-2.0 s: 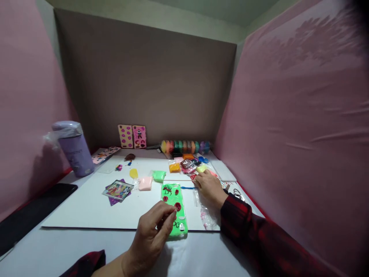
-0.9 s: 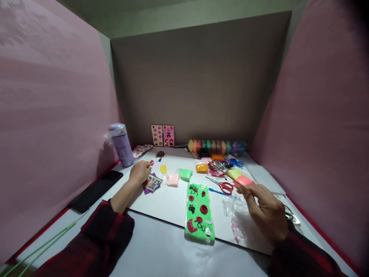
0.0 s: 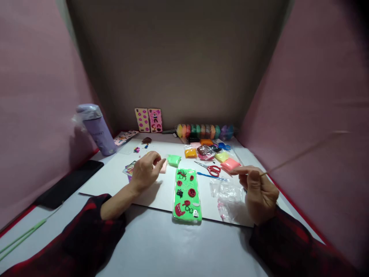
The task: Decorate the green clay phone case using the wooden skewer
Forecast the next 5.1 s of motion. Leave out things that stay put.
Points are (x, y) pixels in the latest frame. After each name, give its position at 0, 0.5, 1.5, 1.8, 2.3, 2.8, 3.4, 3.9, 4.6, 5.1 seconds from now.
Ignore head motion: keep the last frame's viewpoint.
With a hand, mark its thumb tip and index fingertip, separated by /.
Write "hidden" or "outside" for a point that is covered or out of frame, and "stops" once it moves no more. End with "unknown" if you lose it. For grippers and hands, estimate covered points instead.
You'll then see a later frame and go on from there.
long wooden skewer: (288, 161) (276, 178) (260, 172) (260, 170) (265, 172) (262, 170) (260, 173) (258, 172) (254, 187) (260, 170)
left hand: (163, 159)/(160, 164) (177, 187)/(179, 189) (174, 190)/(175, 194) (175, 190)/(175, 193) (175, 190)/(175, 194) (175, 190)/(175, 194) (174, 190)/(175, 194) (173, 188)/(174, 192) (173, 182)/(178, 185) (169, 183)/(176, 186)
right hand: (251, 172)/(235, 172) (228, 181)/(219, 186) (222, 179)/(215, 185) (222, 179)/(215, 185) (224, 180)/(217, 189) (226, 181)/(218, 191) (224, 181)/(217, 192) (223, 182)/(218, 193) (216, 197)/(208, 204) (206, 173)/(206, 176)

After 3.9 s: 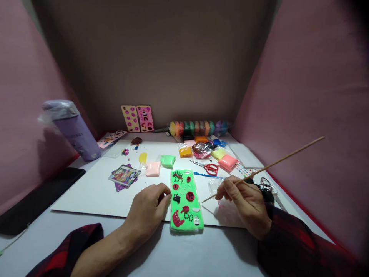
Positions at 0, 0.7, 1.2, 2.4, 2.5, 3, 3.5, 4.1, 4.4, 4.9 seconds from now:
long wooden skewer: (264, 169) (263, 188) (266, 167) (256, 171) stops
left hand: (168, 194)/(169, 199) (168, 187)/(174, 189) (163, 189)/(172, 191) stops
right hand: (225, 183)/(219, 196) (219, 203)/(210, 212) (205, 174)/(205, 177) (201, 176)/(203, 181) stops

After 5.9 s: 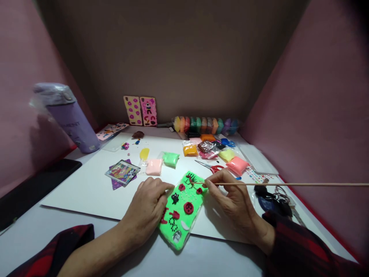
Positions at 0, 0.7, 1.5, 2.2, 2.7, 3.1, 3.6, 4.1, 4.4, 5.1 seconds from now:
long wooden skewer: (281, 184) (282, 186) (281, 188) (281, 187) (280, 185) (280, 186) (280, 186) (281, 184) (280, 185) (283, 194)

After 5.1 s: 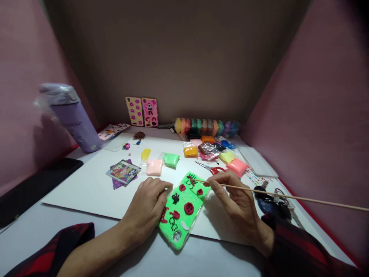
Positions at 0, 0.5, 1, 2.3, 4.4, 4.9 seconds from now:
green clay phone case: (183, 209) (183, 209) (182, 210) (184, 201) (188, 198) (189, 216)
long wooden skewer: (281, 195) (268, 223) (247, 236) (250, 245) (313, 236) (305, 229)
left hand: (166, 189)/(174, 189) (159, 178)/(164, 179) (156, 183)/(155, 193) (164, 208)/(162, 191) (161, 196)/(166, 195) (169, 205)/(170, 214)
right hand: (213, 182)/(211, 185) (217, 181)/(212, 175) (212, 185)/(207, 182) (215, 185)/(211, 185) (221, 178)/(216, 175) (221, 180)/(215, 176)

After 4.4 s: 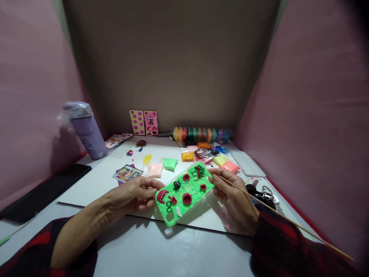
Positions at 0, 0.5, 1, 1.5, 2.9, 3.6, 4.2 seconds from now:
green clay phone case: (184, 192) (183, 205) (183, 202) (184, 199) (187, 200) (186, 201) (173, 178)
long wooden skewer: (279, 213) (272, 207) (277, 207) (274, 205) (273, 206) (272, 206) (268, 228)
left hand: (161, 190)/(165, 191) (168, 196)/(169, 205) (168, 200)/(171, 201) (171, 200)/(173, 201) (174, 202)/(174, 203) (174, 202)/(175, 201) (163, 183)/(165, 182)
right hand: (210, 174)/(207, 173) (210, 176)/(207, 173) (214, 172)/(206, 176) (207, 176)/(208, 186) (204, 182)/(205, 191) (203, 181)/(204, 191) (215, 175)/(211, 180)

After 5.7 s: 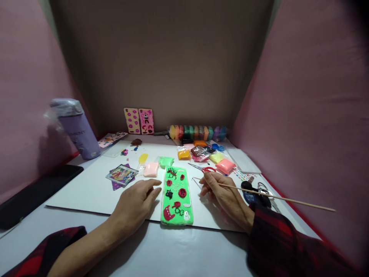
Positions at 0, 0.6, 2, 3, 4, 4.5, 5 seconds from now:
long wooden skewer: (264, 195) (266, 192) (267, 184) (265, 172) (270, 172) (272, 173) (272, 174)
left hand: (162, 190)/(164, 186) (163, 193)/(167, 196) (162, 191)/(165, 195) (201, 162)/(204, 166) (208, 160)/(206, 163) (197, 171)/(196, 172) (194, 176)/(193, 176)
right hand: (205, 172)/(201, 185) (207, 171)/(202, 185) (217, 160)/(215, 167) (226, 154)/(219, 161) (231, 153)/(224, 160) stops

